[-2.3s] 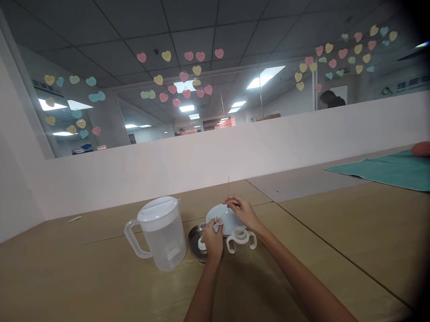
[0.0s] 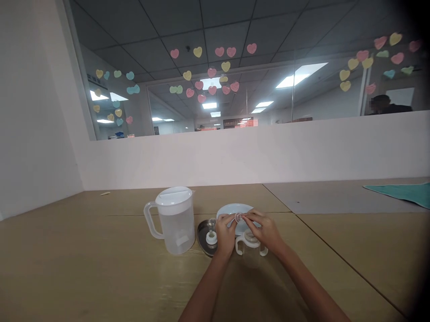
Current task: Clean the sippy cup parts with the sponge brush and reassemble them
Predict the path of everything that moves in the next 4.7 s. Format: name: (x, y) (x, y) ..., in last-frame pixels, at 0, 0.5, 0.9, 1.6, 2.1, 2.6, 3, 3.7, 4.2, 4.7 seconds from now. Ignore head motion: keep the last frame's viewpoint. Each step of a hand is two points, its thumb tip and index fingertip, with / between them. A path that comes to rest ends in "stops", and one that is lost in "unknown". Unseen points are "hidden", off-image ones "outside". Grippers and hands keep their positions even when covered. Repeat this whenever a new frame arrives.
weighted straw with round top: (236, 218) (237, 220) (236, 221) (237, 222) (238, 223) (239, 226) (235, 226) (240, 226) (242, 222) hidden
thin wire straw brush: (243, 216) (243, 218) (242, 219) hidden hidden (242, 226) (261, 213) hidden hidden (235, 222)
left hand: (238, 218)/(241, 215) (238, 220)/(241, 216) (238, 221)/(242, 216) (241, 223)/(245, 220) (238, 224)/(244, 223) (240, 227)/(243, 227) (238, 226)/(240, 225) (242, 225)/(244, 226) (236, 224)/(239, 218) (263, 250)/(253, 230)
right hand: (245, 218)/(239, 219) (242, 220)/(238, 223) (241, 221)/(238, 223) (247, 225)/(239, 221) (248, 229)/(242, 224) (254, 225)/(250, 220) (267, 209)/(264, 207) (242, 224)/(240, 222) (246, 220)/(243, 223) (238, 225)/(238, 227)

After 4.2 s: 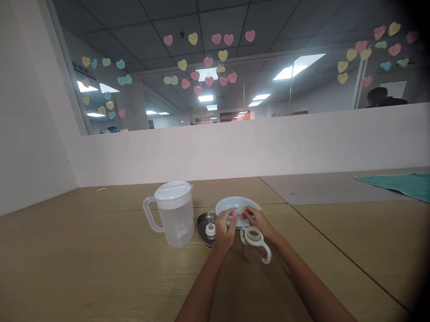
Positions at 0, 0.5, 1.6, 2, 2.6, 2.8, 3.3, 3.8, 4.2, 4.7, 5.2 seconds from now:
clear sippy cup with white handles: (255, 242) (248, 238) (242, 233) (243, 233) (242, 233) (244, 232) (247, 232) (250, 232) (253, 232) (243, 232) (244, 233)
weighted straw with round top: (240, 214) hidden (248, 200) (247, 211) (242, 225) (242, 225) hidden hidden hidden hidden hidden
white screw collar with nipple: (211, 230) (211, 230) (211, 230) (211, 230) hidden hidden hidden (252, 217) (255, 217) (241, 222) (241, 224)
left hand: (235, 215)/(237, 210) (261, 239)/(251, 221) (252, 231)/(237, 217) (252, 231)/(238, 215) (212, 226)/(215, 217) (208, 222)/(212, 213) (247, 234)/(256, 233) (253, 230)/(265, 231) (250, 231)/(262, 229) (248, 231)/(236, 208) (246, 232)/(234, 209)
right hand: (244, 212)/(241, 215) (236, 217)/(236, 218) (249, 202)/(249, 199) (245, 211)/(245, 210) (251, 223)/(245, 218) (253, 220)/(247, 215) (243, 221)/(239, 212) (246, 216)/(246, 209) (248, 215)/(250, 209) (238, 214)/(239, 207) (240, 216)/(244, 220)

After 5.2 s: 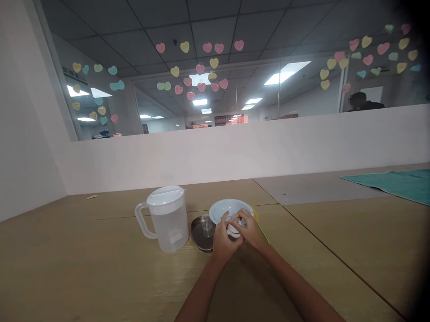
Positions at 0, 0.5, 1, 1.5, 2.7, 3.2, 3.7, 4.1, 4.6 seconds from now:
clear dome cap: (206, 224) (206, 224) (206, 224) (206, 224) (206, 224) (212, 221) (219, 218) (226, 216) (234, 220)
left hand: (239, 235)/(227, 212) (241, 233)/(231, 221) (240, 235)/(230, 221) (236, 233)/(230, 220) (237, 235)/(229, 215) (202, 220)/(204, 211) (205, 226)/(205, 221) (225, 221)/(222, 209) (232, 226)/(231, 212)
right hand: (233, 219)/(237, 223) (238, 222)/(234, 222) (241, 219)/(234, 214) (239, 227)/(233, 223) (228, 224)/(231, 223) (226, 227)/(232, 221) (226, 228)/(232, 216) (230, 230)/(238, 208) (234, 227)/(234, 213)

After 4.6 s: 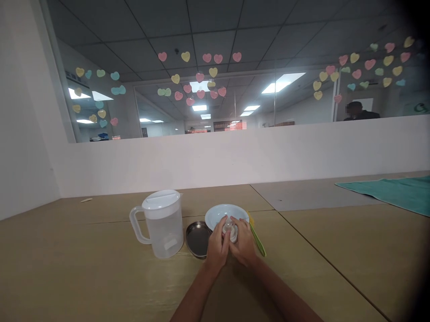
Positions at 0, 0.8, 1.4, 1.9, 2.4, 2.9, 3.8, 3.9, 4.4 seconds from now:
clear dome cap: (229, 225) (228, 226) (228, 227) (229, 225) (234, 222) (238, 220) (228, 220) (227, 220) (221, 220)
left hand: (227, 231)/(227, 217) (226, 231)/(226, 219) (220, 229)/(216, 213) (235, 242)/(229, 229) (235, 241)/(229, 230) (238, 242)/(231, 229) (236, 240)/(231, 227) stops

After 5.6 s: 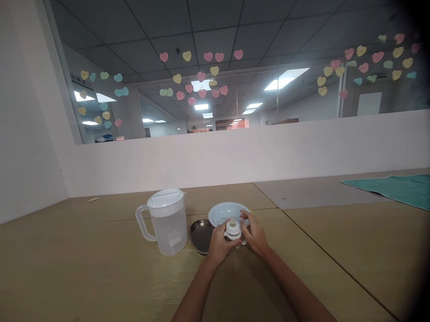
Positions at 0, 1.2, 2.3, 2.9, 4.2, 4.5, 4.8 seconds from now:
weighted straw with round top: hidden (245, 215) (237, 218) hidden (240, 219) (235, 220) hidden
white screw collar with nipple: (233, 227) (256, 210) (244, 214) (232, 214) (220, 223) (222, 224) (226, 224)
left hand: (240, 239)/(233, 221) (241, 240)/(232, 220) (241, 240)/(228, 216) (226, 230)/(229, 216) (222, 224)/(219, 220) (222, 226)/(220, 218) (203, 219)/(188, 210)
right hand: (242, 222)/(240, 212) (249, 208)/(260, 204) (241, 216)/(242, 212) (234, 221)/(236, 221) (243, 220)/(241, 216) (243, 218)/(240, 220) (240, 220)/(241, 230)

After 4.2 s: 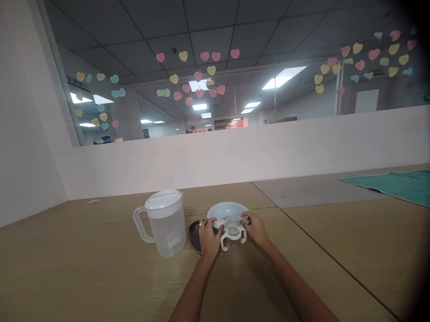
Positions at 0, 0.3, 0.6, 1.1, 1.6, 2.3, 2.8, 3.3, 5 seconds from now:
translucent plastic pitcher: (166, 224) (166, 224) (166, 224) (163, 219) (188, 210) (191, 210) (193, 205) (206, 210) (170, 218)
left hand: (221, 225)/(217, 220) (221, 227)/(219, 218) (201, 219)/(186, 211) (181, 219)/(149, 227) (196, 219)/(179, 210) (199, 221)/(187, 208) (200, 220)/(177, 210) (202, 224)/(187, 211) (188, 217)/(155, 222)
right hand: (242, 220)/(240, 216) (241, 218)/(239, 220) (239, 219)/(240, 230) (239, 222)/(242, 233) (241, 221)/(244, 233) (241, 221)/(245, 233) (241, 221)/(245, 233) (241, 221)/(245, 234) (261, 214)/(260, 216)

